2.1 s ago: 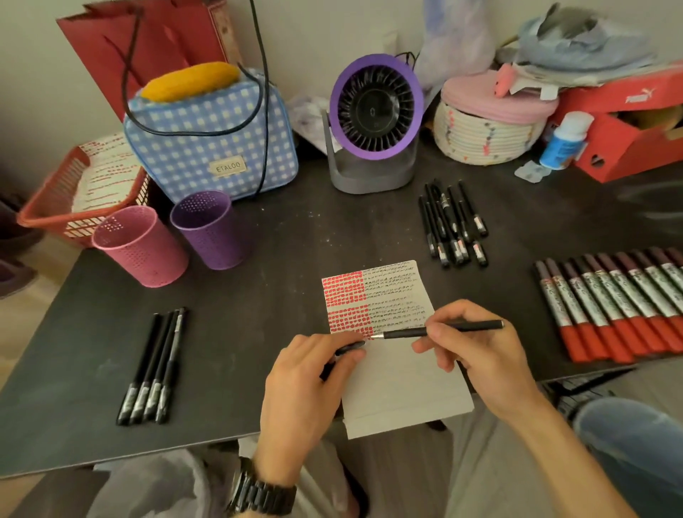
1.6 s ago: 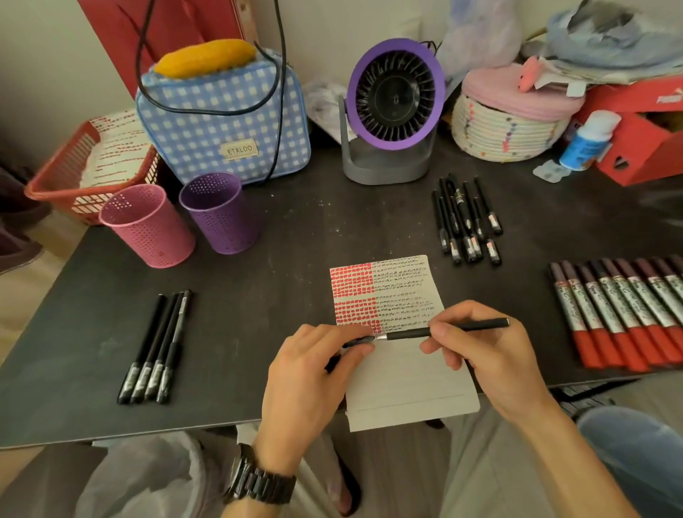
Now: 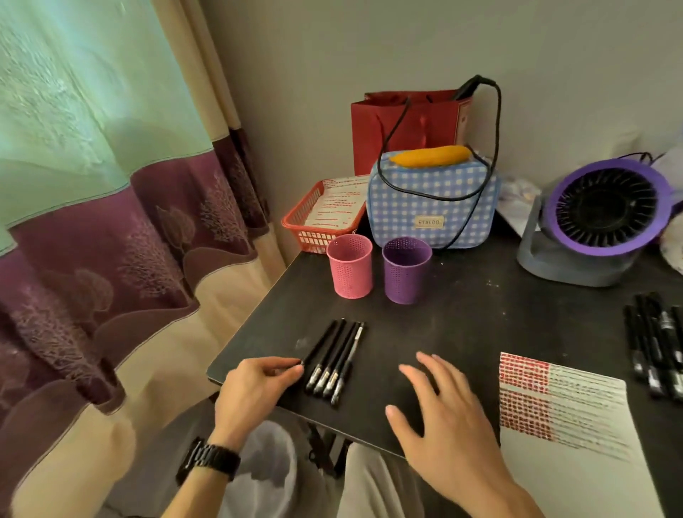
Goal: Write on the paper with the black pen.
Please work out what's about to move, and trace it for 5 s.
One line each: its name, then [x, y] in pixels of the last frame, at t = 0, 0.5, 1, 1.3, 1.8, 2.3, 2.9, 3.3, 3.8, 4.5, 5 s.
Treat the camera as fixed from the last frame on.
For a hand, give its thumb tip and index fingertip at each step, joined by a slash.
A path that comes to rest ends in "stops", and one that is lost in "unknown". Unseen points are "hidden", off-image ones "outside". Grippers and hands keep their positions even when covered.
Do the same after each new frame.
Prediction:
black pen: [634, 340] [634, 340] [634, 340] [634, 340] [634, 340] [634, 340] [634, 331] [638, 320] outside outside outside
clear and black pen cap: [638, 364] [638, 364] [638, 364] [638, 364] [638, 364] [638, 364] [638, 388] [637, 411] [636, 446] [587, 511] [554, 411]
left hand: [302, 362]/[300, 362] [307, 358]/[308, 361] [309, 357]/[310, 362] [309, 358]/[310, 363] [329, 360]/[330, 351] [605, 384]/[605, 365] [637, 348]/[609, 339] [618, 321]/[613, 330] [627, 428]/[650, 450] [606, 517]/[586, 514] [598, 456]/[560, 417]
right hand: [389, 405]/[398, 365] [384, 406]/[395, 363] [386, 408]/[394, 365] [387, 407]/[395, 364] [393, 401]/[396, 364] [642, 471]/[651, 435] [664, 469]/[663, 435] [672, 461]/[666, 424] outside [618, 516]/[598, 510] outside

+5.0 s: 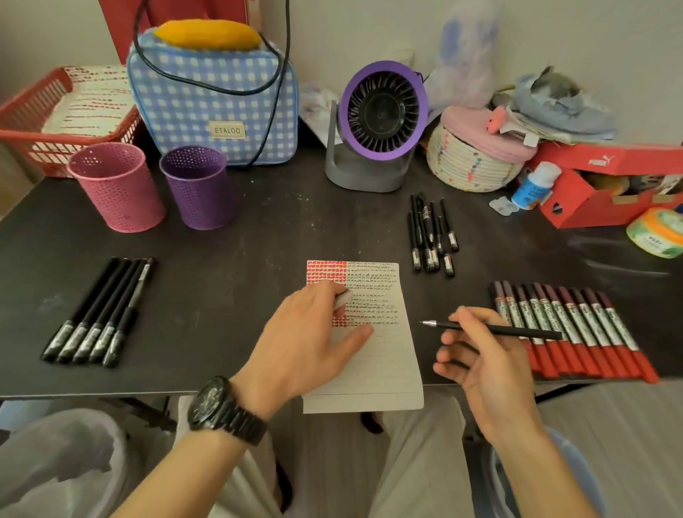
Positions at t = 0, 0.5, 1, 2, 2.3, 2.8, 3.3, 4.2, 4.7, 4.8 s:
black pen: [493, 330] [425, 291] [415, 302] [416, 302] [417, 301] [448, 297] [427, 307] [421, 308] [401, 310] [399, 312]
clear and black pen cap: [341, 298] [338, 311] [336, 307] [337, 307] [337, 307] [334, 304] [342, 294] [348, 303] [359, 310] [358, 312]
left hand: [372, 325]/[349, 302] [368, 350]/[347, 302] [368, 350]/[344, 303] [368, 350]/[344, 300] [370, 349]/[345, 301] [349, 313]/[349, 298] [343, 313]/[350, 289] [345, 318]/[352, 302] [349, 325]/[356, 307] [349, 328]/[358, 308]
right hand: [456, 314]/[451, 320] [380, 276]/[388, 302] [378, 301]/[387, 321] [379, 304]/[388, 321] [381, 303]/[389, 321] [418, 278]/[406, 280] [411, 301]/[400, 300] [406, 298]/[394, 304] [377, 307]/[372, 305] [376, 309]/[370, 306]

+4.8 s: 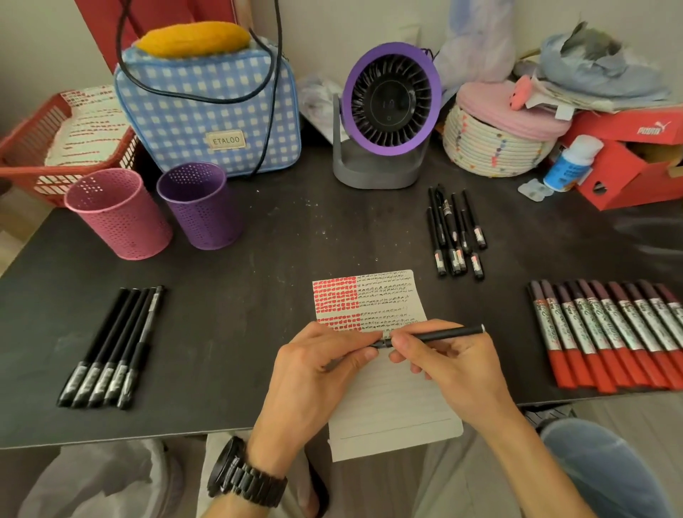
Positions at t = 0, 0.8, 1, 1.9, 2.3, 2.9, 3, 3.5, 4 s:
black pen: [425, 336] [47, 308] [35, 336] [75, 345] stops
black pen: [435, 241] [435, 241] [435, 241] [435, 241] [435, 241] [420, 224] [419, 204] [467, 372] [581, 358]
clear and black pen cap: [377, 344] [3, 362] outside hidden hidden hidden hidden [51, 392] [51, 392]
clear and black pen cap: [440, 263] [440, 263] [440, 263] [440, 263] [440, 263] [425, 308] [422, 319] [403, 380] hidden
left hand: [370, 351]/[378, 328] [27, 365]/[34, 351] [22, 372]/[23, 358] [112, 347]/[113, 326] [428, 259]/[421, 244] [419, 234]/[400, 237] [413, 223]/[401, 225] [427, 380]/[427, 368] [315, 370]/[324, 373]
right hand: [398, 333]/[391, 329] [341, 327]/[336, 319] [217, 375]/[231, 329] [278, 342]/[278, 282] [415, 358]/[423, 331] [410, 372]/[433, 336] [410, 365]/[433, 332] [468, 374]/[456, 359] [540, 339]/[529, 354]

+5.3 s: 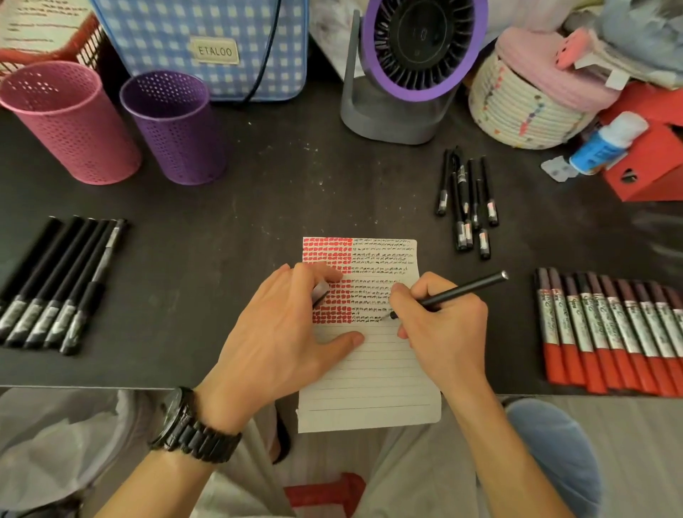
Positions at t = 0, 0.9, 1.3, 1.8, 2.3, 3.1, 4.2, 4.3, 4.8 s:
black pen: [446, 296] [446, 295] [497, 304] [465, 317] [439, 304] [428, 308] [377, 307] [340, 284] outside
clear and black pen cap: [319, 292] [318, 291] [318, 294] [310, 284] [332, 288] [322, 286] [318, 308] [278, 303] outside
left hand: [365, 340]/[330, 294] [365, 342]/[332, 293] [364, 344]/[339, 286] [326, 286]/[328, 295] [328, 285]/[343, 280] [324, 291]/[343, 276] [326, 308]/[339, 286] [292, 304]/[306, 279] outside
right hand: [396, 287]/[406, 317] [399, 289]/[410, 318] [449, 261]/[443, 294] [449, 296]/[420, 289] [455, 297]/[423, 292] [440, 311]/[428, 302] [470, 293]/[405, 288] [495, 287]/[409, 283] [130, 336]/[150, 307]

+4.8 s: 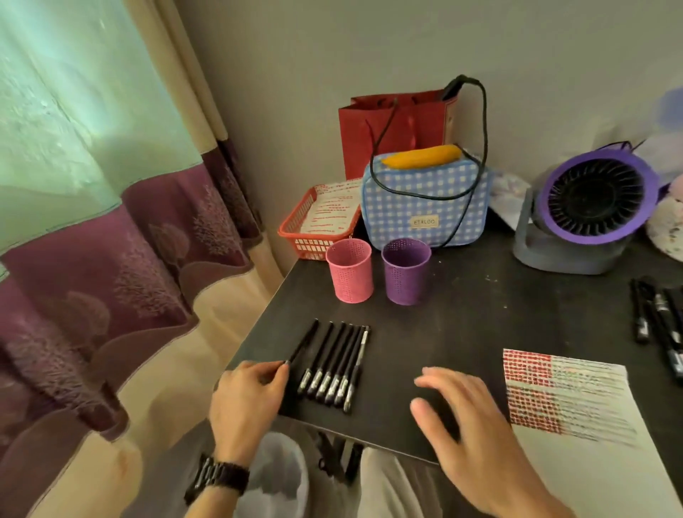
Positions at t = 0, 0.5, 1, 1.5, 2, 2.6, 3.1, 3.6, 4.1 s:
black pen: [300, 348] [310, 351] [319, 353] hidden hidden hidden [337, 349] stops
black pen: [639, 311] [639, 311] [639, 311] [639, 311] [639, 311] [628, 299] [630, 325] outside outside
clear and black pen cap: [286, 366] [298, 374] [303, 376] hidden hidden hidden [302, 378] stops
clear and black pen cap: [641, 330] [641, 330] [641, 330] [641, 330] [641, 330] [604, 317] [591, 353] [585, 457] [590, 486]
left hand: [283, 359]/[286, 361] [292, 360]/[298, 356] [291, 364]/[301, 359] [356, 354]/[359, 333] [627, 335]/[624, 318] [615, 314]/[604, 309] [594, 358]/[590, 350] [591, 470]/[594, 450] [613, 495]/[599, 489]
right hand: [425, 397]/[415, 384] [401, 403]/[400, 366] [398, 411]/[402, 366] [453, 390]/[454, 353] [645, 476]/[657, 430] [646, 463]/[661, 423] [671, 440]/[681, 414] [654, 484]/[626, 464] outside

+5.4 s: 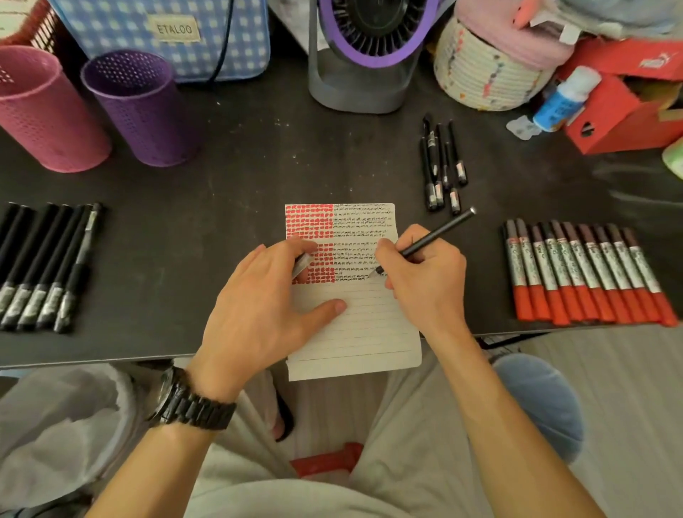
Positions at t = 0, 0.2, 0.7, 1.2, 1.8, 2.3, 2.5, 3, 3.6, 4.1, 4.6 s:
black pen: [423, 242] [420, 244] [422, 243] [433, 240] [423, 259] [412, 263] [412, 264] [403, 268] [385, 273] [371, 269] outside
clear and black pen cap: [302, 264] [302, 264] [302, 265] [302, 265] [306, 273] [307, 271] [309, 272] [319, 277] [333, 281] [321, 277] outside
left hand: [345, 298]/[311, 244] [345, 296]/[311, 244] [345, 297]/[311, 244] [345, 300]/[313, 246] [318, 269]/[325, 260] [314, 272]/[318, 248] [314, 277]/[320, 253] [317, 279]/[325, 256] [322, 282]/[331, 262] [322, 280]/[330, 258] outside
right hand: [381, 239]/[391, 266] [378, 241]/[389, 265] [382, 244]/[391, 266] [387, 229]/[399, 260] [414, 245]/[400, 251] [404, 248]/[391, 259] [406, 248]/[392, 260] [384, 258]/[378, 264] [356, 264]/[353, 267] [351, 287]/[352, 266] [305, 270]/[306, 257]

